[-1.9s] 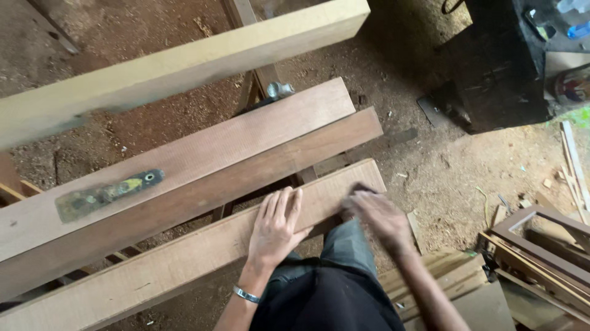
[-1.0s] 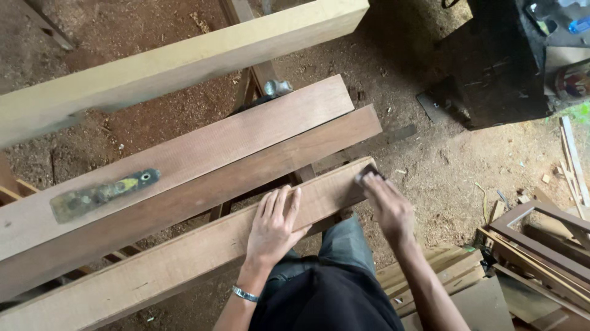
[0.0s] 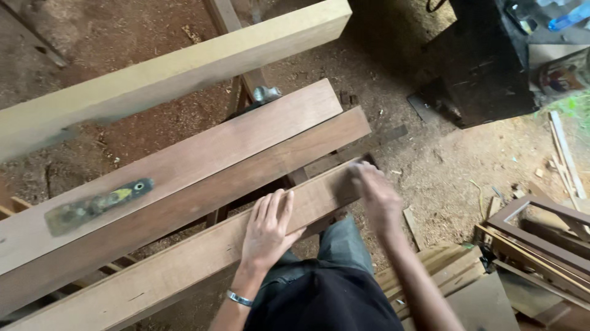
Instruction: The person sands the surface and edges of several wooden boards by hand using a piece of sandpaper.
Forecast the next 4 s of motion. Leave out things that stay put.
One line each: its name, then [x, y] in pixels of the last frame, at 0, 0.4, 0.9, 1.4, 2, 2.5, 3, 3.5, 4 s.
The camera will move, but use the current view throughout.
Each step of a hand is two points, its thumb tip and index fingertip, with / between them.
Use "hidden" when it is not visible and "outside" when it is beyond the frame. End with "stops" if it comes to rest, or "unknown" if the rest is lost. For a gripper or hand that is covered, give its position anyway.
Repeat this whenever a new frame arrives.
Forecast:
dark folded sandpaper: [362, 165] [371, 167] [343, 172] [340, 187] [362, 160] [324, 171] [323, 197] [346, 200] [360, 186]
right hand: [355, 187]/[353, 175] [360, 187]/[362, 172] [355, 189]/[356, 175] [344, 198]/[339, 182] [350, 184]/[351, 171] [347, 187]/[339, 178] [331, 212]/[324, 196] [348, 201]/[344, 185] [353, 200]/[349, 186]

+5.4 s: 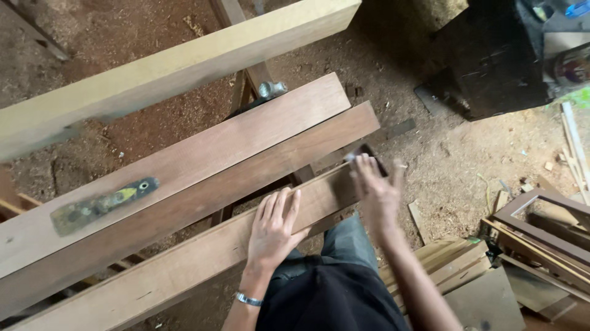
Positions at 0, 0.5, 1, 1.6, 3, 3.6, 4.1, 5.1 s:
dark folded sandpaper: [365, 159] [343, 165] [333, 191] [372, 190] [381, 175] [376, 166] [365, 153] [335, 167]
right hand: [352, 192]/[353, 174] [355, 188]/[352, 172] [341, 202]/[337, 184] [364, 196]/[362, 180] [366, 184]/[366, 170] [368, 188]/[362, 175] [358, 182]/[355, 165] [343, 186]/[346, 167]

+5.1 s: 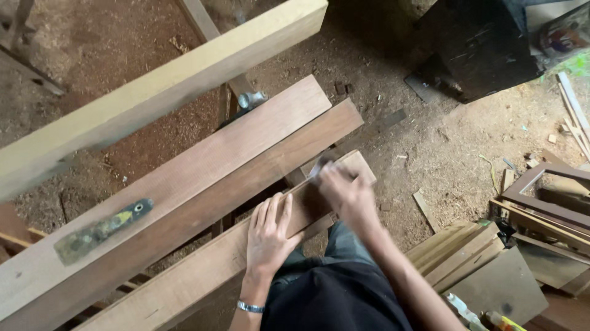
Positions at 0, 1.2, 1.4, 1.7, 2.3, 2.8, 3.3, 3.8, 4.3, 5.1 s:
dark folded sandpaper: [324, 169] [364, 159] [325, 181] [339, 207] [312, 207] [323, 205] [334, 200] [336, 206] [320, 210] [358, 182]
left hand: [302, 232]/[289, 194] [303, 231]/[288, 195] [299, 233]/[288, 194] [305, 233]/[286, 195] [320, 208]/[314, 194] [340, 216]/[331, 194] [340, 213]/[345, 192] [335, 227]/[343, 204] [314, 230]/[333, 211] [356, 210]/[367, 184]
right hand: [335, 187]/[334, 168] [351, 180]/[350, 168] [327, 193]/[324, 178] [345, 215]/[344, 205] [376, 171]/[362, 175] [359, 163]/[339, 168] [355, 167]/[334, 178] [359, 166]/[338, 178] [362, 165]/[340, 176] [352, 171]/[335, 174]

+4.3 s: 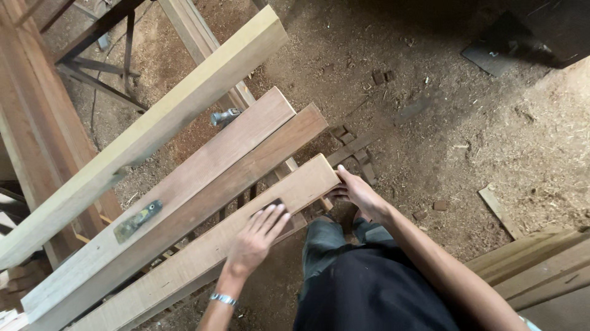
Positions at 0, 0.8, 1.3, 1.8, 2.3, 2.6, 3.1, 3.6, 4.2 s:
dark folded sandpaper: [275, 214] [305, 190] [287, 204] [291, 202] [297, 199] [302, 196] [299, 204] [303, 200] [303, 186]
left hand: [269, 231]/[286, 216] [303, 217]/[314, 192] [292, 232]/[298, 207] [289, 217]/[310, 202] [294, 215]/[308, 198] [297, 214]/[313, 197] [302, 217]/[316, 198] [305, 214]/[317, 194] [301, 196]/[314, 178]

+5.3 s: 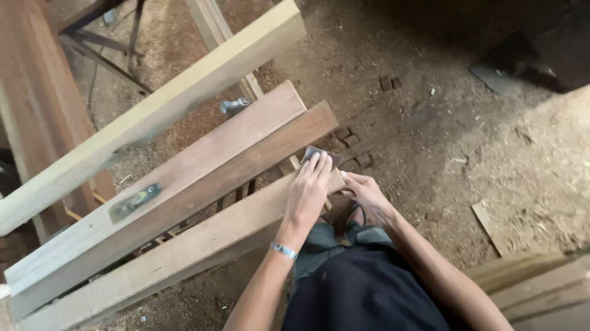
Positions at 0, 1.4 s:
dark folded sandpaper: [319, 158] [321, 179]
left hand: [322, 182]/[326, 162] [318, 198]/[329, 176]

